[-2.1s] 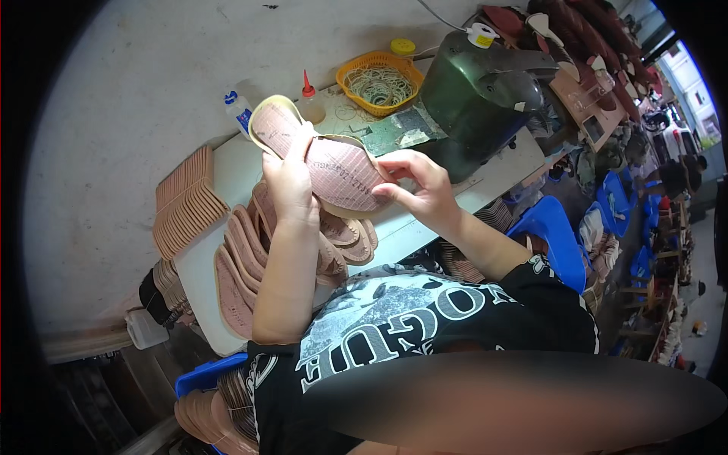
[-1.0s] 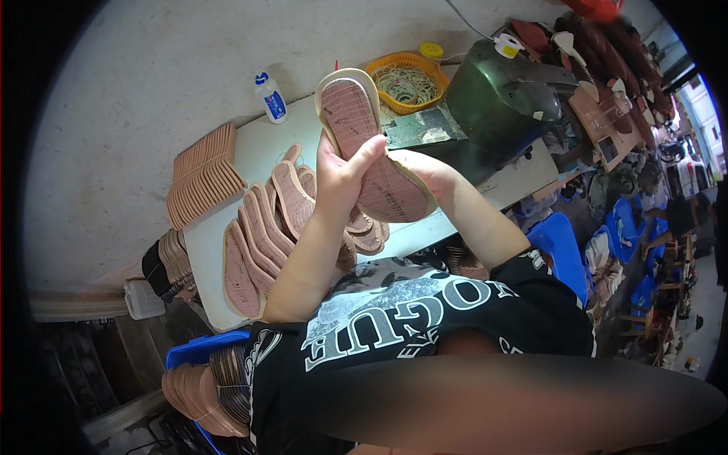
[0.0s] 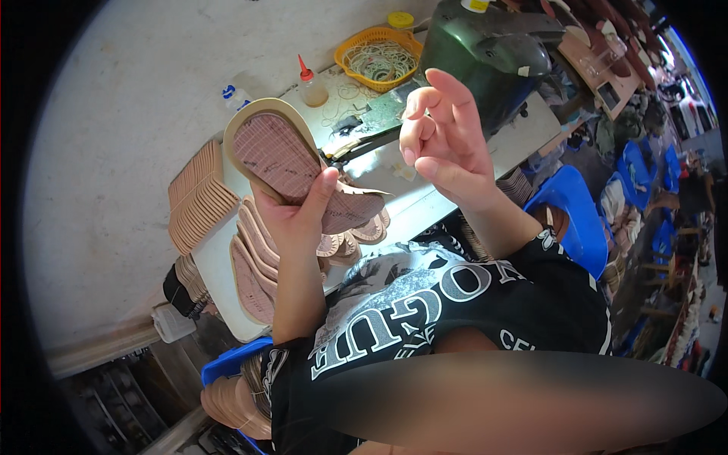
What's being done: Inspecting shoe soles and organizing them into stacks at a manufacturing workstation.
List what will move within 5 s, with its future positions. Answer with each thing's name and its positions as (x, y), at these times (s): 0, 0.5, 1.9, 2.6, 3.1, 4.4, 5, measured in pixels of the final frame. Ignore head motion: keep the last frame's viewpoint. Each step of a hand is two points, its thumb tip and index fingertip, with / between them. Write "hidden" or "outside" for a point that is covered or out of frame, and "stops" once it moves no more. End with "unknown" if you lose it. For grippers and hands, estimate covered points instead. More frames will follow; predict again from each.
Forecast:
pink insole with tan edging: (305, 176) (319, 183) (328, 183) (328, 177) (346, 167) (328, 157) (311, 162)
left hand: (331, 172)/(292, 154) (351, 184)/(314, 158) (362, 190)/(328, 163) (361, 187)/(333, 165) (332, 136)/(316, 128) (333, 120)/(308, 93) (319, 150)/(308, 153)
right hand: (418, 168)/(432, 69) (476, 143)/(424, 80) (464, 124)/(433, 87) (497, 112)/(483, 80) (367, 190)/(354, 187) (345, 178)/(331, 185) (340, 152)/(323, 171)

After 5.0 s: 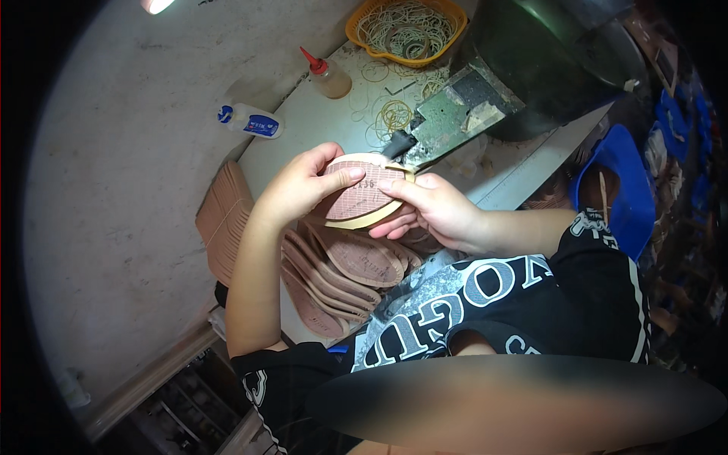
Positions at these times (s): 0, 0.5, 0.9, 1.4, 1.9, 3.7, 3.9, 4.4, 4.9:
pink insole with tan edging: (353, 191) (355, 227) (402, 220) (385, 197) (376, 179) (366, 243) (396, 242) (421, 203) (366, 244)
left hand: (359, 174)/(345, 174) (351, 176)/(349, 186) (371, 173)/(373, 196) (359, 168)/(346, 190) (336, 144)/(333, 169) (363, 175)/(361, 192) (370, 179)/(367, 207) (360, 168)/(351, 211) (334, 209)/(344, 197)
right hand: (388, 180)/(369, 199) (375, 173)/(362, 179) (406, 231)/(390, 224) (387, 190)/(375, 190) (411, 226)/(394, 229) (377, 168)/(368, 184) (382, 173)/(377, 185) (452, 212)/(438, 212) (398, 259)/(389, 250)

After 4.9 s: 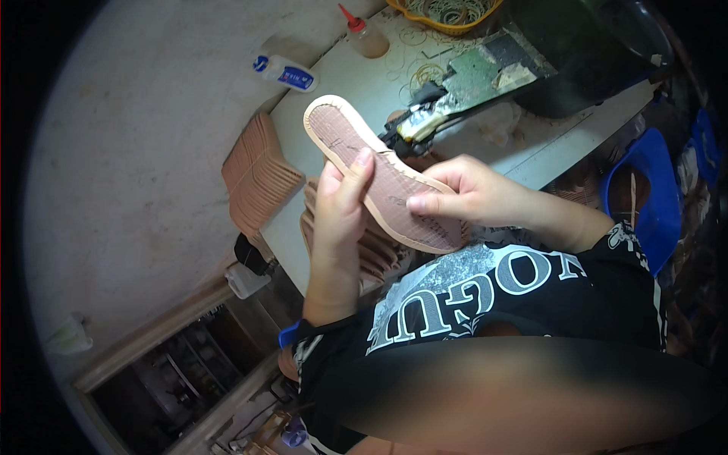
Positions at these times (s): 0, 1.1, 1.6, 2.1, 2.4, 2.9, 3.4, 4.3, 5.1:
pink insole with tan edging: (387, 182) (402, 222) (418, 194) (434, 197) (432, 213) (424, 204) (430, 222) (409, 214) (405, 228)
left hand: (359, 145)/(371, 137) (404, 228)/(413, 200) (431, 201)/(428, 182) (447, 215)/(442, 183) (419, 207)/(422, 173) (436, 209)/(431, 180) (410, 215)/(407, 169) (422, 212)/(414, 186) (414, 229)/(390, 195)
right hand: (416, 198)/(408, 191) (429, 230)/(441, 211) (455, 189)/(469, 183) (461, 204)/(469, 193) (459, 196)/(465, 196) (462, 202)/(463, 195) (458, 202)/(465, 200) (441, 204)/(441, 194) (444, 226)/(453, 205)

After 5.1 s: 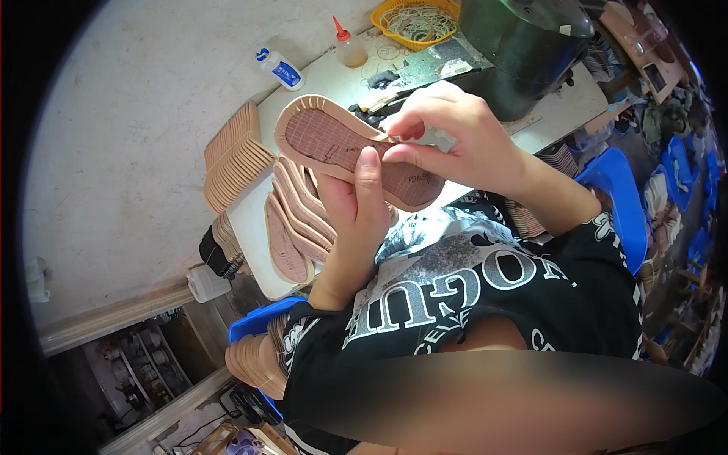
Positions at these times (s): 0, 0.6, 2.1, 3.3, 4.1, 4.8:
pink insole with tan edging: (358, 156) (368, 147) (376, 144) (439, 200) (426, 165) (411, 181)
left hand: (366, 156)/(347, 124) (335, 122)/(337, 113) (417, 157)/(369, 103) (404, 194)/(465, 190) (410, 185)/(450, 160) (408, 208)/(429, 153)
right hand: (396, 159)/(403, 134) (419, 150)/(409, 127) (432, 136)/(410, 125) (432, 191)/(432, 160) (429, 179)/(418, 151) (456, 171)/(402, 142)

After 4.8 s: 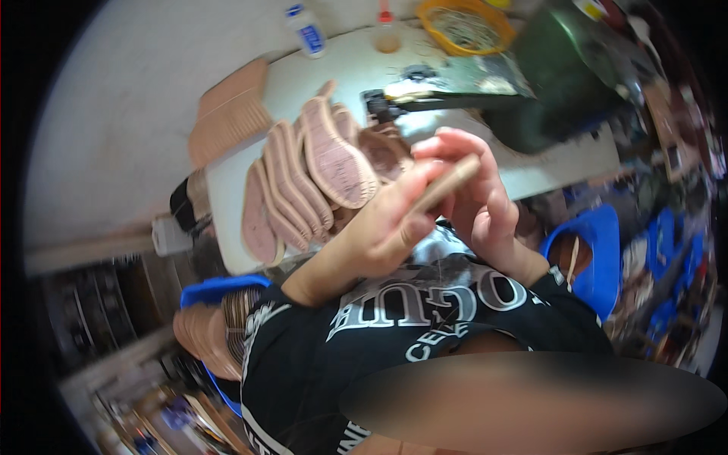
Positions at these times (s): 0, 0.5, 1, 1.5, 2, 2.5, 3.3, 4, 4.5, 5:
pink insole with tan edging: (435, 196) (308, 153) (302, 167) stops
pink insole with tan edging: (259, 218) (258, 226) (221, 179) (401, 142) (383, 127) (384, 116) (393, 109) (378, 104) (357, 99) (350, 114)
left hand: (421, 224)/(450, 168) (235, 193)/(219, 200) (221, 196)/(211, 185) (387, 122)/(391, 100) (406, 133)/(376, 102) (382, 70)/(363, 69) (388, 59)/(380, 70) (377, 93)/(387, 69) (366, 94)/(359, 88) (366, 100)/(358, 103)
right hand: (480, 198)/(426, 148) (338, 200)/(318, 146) (388, 220)/(368, 192) (434, 159)/(395, 151) (405, 166)/(397, 164) (400, 144)/(384, 143) (417, 133)/(400, 126) (395, 117)/(376, 116) (400, 97)/(374, 113) (402, 90)/(380, 109)

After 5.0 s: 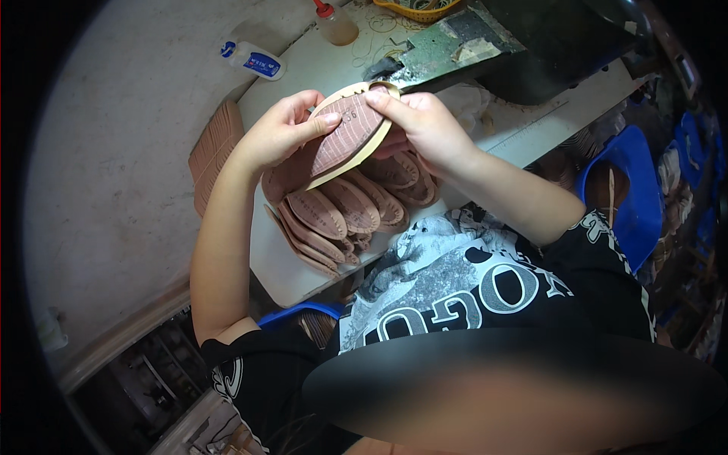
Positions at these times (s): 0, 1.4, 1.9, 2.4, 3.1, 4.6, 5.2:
pink insole with tan edging: (330, 139) (388, 144) (369, 125) (350, 96) (346, 134) (417, 151) (339, 186)
left hand: (340, 116)/(335, 118) (360, 109)/(355, 136) (335, 88)/(325, 110) (315, 68)/(284, 78) (371, 114)/(355, 119) (367, 111)/(349, 153) (250, 162)/(265, 143)
right hand: (373, 93)/(359, 120) (387, 148)/(375, 147) (402, 184)/(393, 187) (380, 128)/(366, 146) (406, 112)/(383, 142) (453, 165)/(441, 167) (370, 198)/(359, 196)

